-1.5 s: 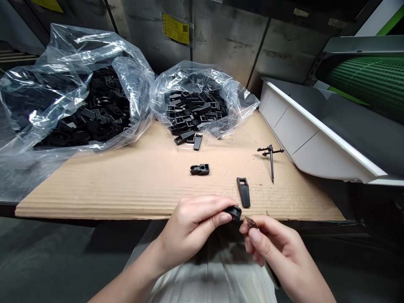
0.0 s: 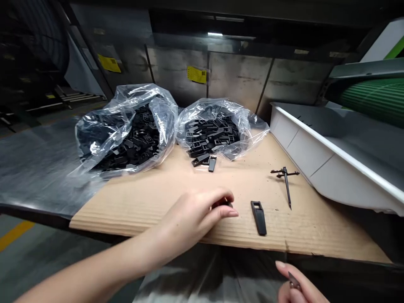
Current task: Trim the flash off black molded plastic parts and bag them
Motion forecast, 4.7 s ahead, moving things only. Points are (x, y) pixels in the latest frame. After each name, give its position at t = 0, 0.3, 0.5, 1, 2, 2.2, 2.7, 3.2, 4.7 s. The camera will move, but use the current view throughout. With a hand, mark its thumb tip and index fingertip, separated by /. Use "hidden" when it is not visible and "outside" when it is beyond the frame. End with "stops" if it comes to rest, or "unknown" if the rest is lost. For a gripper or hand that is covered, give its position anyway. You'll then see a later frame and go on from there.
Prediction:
trimming knife with white handle: hidden (270, 250) (255, 241) (251, 240) (250, 230) (251, 244) (261, 225) (272, 248) (250, 230)
black plastic buckle body: (222, 203) (239, 221) (240, 225) (240, 226) (239, 228) (240, 227) (240, 232) (237, 220) (237, 225)
left hand: (233, 206)/(233, 203) (240, 235)/(248, 216) (235, 231)/(250, 221) (234, 228)/(249, 223) (237, 232)/(249, 223) (237, 231)/(248, 220) (244, 245)/(253, 233) (238, 229)/(248, 212) (239, 232)/(249, 230)

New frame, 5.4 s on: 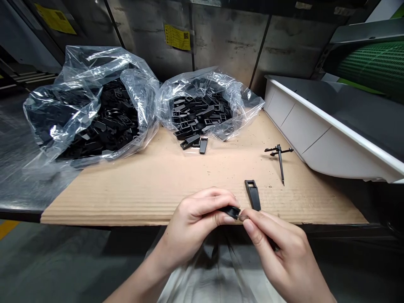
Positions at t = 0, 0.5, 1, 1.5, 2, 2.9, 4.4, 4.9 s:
trimming knife with white handle: (242, 217) (267, 226) (242, 214) (250, 201) (247, 214) (262, 234) hidden hidden
left hand: (234, 216)/(246, 213) (234, 213)/(243, 210) (233, 210)/(240, 210) (232, 214)/(241, 214) (226, 216)/(242, 213) (236, 218)/(243, 217) (129, 110)/(129, 100) (277, 206)/(255, 186)
right hand: (248, 228)/(236, 230) (257, 230)/(246, 222) (246, 223)/(234, 221) (250, 214)/(244, 201) (253, 217)/(249, 236) (255, 220)/(247, 236) unknown

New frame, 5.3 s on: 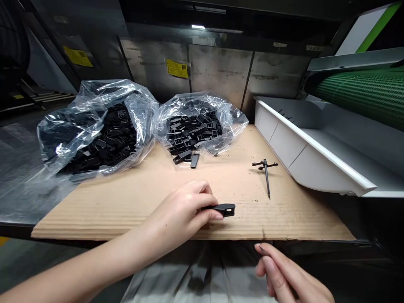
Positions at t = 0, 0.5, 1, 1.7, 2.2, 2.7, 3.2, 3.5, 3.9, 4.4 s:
trimming knife with white handle: hidden (235, 214) (233, 214) (239, 205) (244, 223) (301, 254) (316, 274) (304, 266) (328, 271) (256, 228)
flat black plastic lever: (222, 210) (221, 211) (221, 213) (221, 214) (218, 213) (219, 213) (219, 215) (219, 215) (212, 209) (222, 211)
left hand: (217, 211)/(213, 217) (215, 218)/(225, 212) (215, 219)/(219, 226) (216, 219)/(219, 226) (214, 202)/(216, 213) (214, 204)/(215, 216) (213, 207)/(216, 219) (212, 207)/(215, 221) (212, 209)/(215, 209) (221, 211)/(231, 208)

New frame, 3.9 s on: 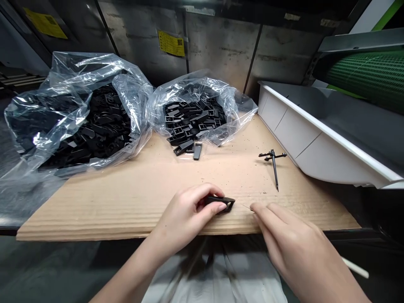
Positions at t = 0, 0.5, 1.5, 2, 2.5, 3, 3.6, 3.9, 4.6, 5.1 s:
trimming knife with white handle: (350, 265) (271, 222) (250, 220) (255, 205) (247, 217) (249, 213) (247, 217) (238, 213) (232, 220) (226, 226)
flat black plastic lever: (222, 203) (233, 205) (230, 206) (230, 211) (230, 211) (230, 214) (228, 208) (228, 210) (230, 207) (231, 206)
left hand: (221, 203)/(224, 203) (232, 205)/(242, 202) (232, 210)/(236, 205) (233, 214)/(237, 214) (233, 213)/(239, 213) (233, 218)/(236, 218) (227, 211)/(243, 208) (229, 212)/(244, 211) (230, 210)/(244, 206) (229, 210)/(244, 206)
right hand: (263, 223)/(249, 213) (273, 236)/(259, 214) (254, 227)/(245, 204) (259, 215)/(251, 204) (251, 227)/(241, 221) (257, 220)/(242, 219) (250, 217)/(235, 228) (242, 213)/(240, 240) (237, 220)/(248, 256) (236, 226)/(247, 261)

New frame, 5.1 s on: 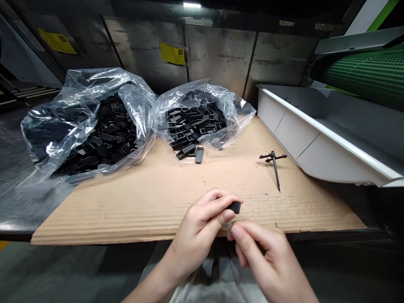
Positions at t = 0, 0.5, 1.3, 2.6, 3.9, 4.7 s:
trimming knife with white handle: (229, 227) (245, 217) (241, 213) (256, 211) (241, 234) (242, 217)
flat black plastic lever: (233, 208) (228, 214) (227, 217) (222, 215) (227, 209) (223, 214)
left hand: (232, 212)/(245, 207) (232, 217)/(234, 209) (232, 223)/(234, 215) (229, 216)/(235, 212) (225, 204)/(235, 207) (228, 212)/(238, 212)
right hand: (238, 227)/(250, 261) (251, 226)/(236, 224) (247, 220)/(234, 230) (257, 217)/(243, 214) (239, 228)/(235, 255) (249, 223)/(240, 234)

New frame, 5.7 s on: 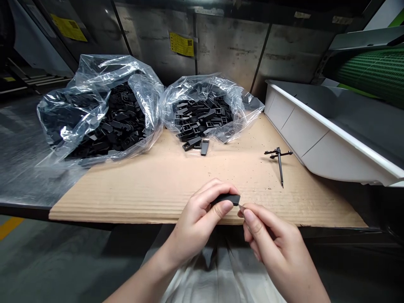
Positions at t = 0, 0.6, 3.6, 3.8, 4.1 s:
trimming knife with white handle: (242, 210) (278, 220) (284, 186) (277, 198) (333, 192)
black plastic sprue: hidden hidden (234, 173) (234, 180) (272, 156)
right hand: (244, 214)/(245, 237) (275, 193)/(271, 203) (249, 157)/(259, 162) (248, 167)/(258, 173) (301, 157)/(303, 144)

